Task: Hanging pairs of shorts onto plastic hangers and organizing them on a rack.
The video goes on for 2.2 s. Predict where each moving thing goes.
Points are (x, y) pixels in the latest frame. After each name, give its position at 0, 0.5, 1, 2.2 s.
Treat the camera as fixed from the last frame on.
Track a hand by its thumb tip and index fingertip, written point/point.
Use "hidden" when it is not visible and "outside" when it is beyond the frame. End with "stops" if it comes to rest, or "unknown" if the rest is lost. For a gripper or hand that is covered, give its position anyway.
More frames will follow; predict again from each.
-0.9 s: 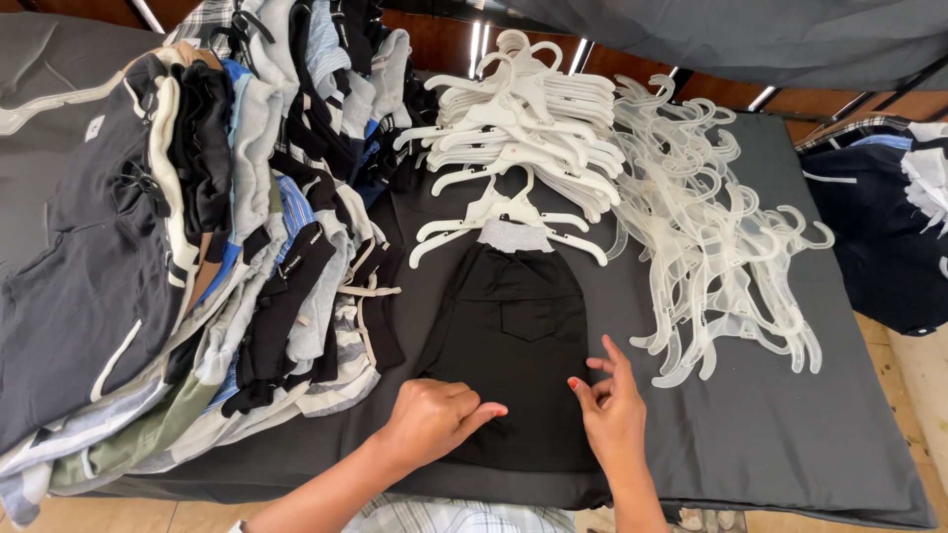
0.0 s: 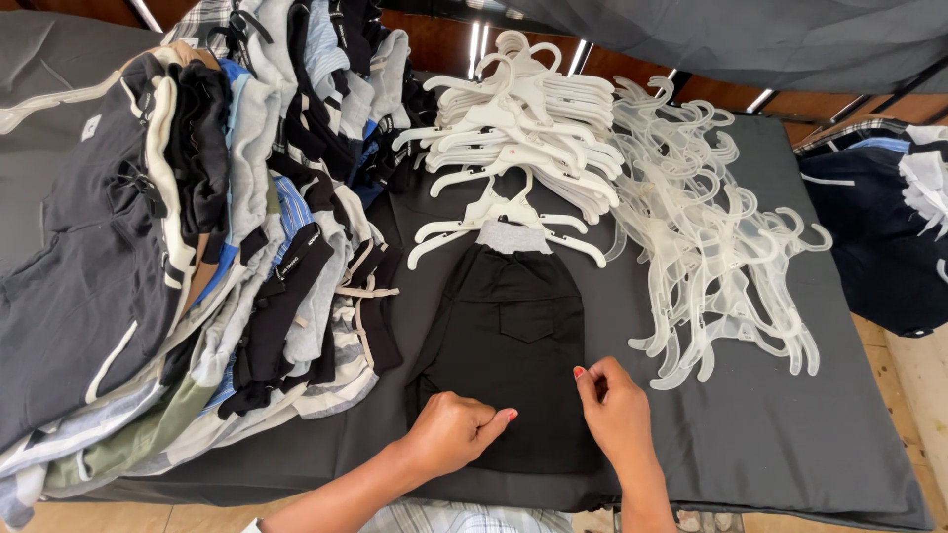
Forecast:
black shorts with white pocket trim: (504, 355) (491, 355) (469, 343) (476, 354)
left hand: (508, 413)/(460, 431) (495, 374)/(471, 334) (398, 311)/(406, 292) (477, 426)/(460, 353)
right hand: (581, 375)/(595, 394) (477, 385)/(471, 362) (496, 378)/(505, 329) (528, 343)/(544, 300)

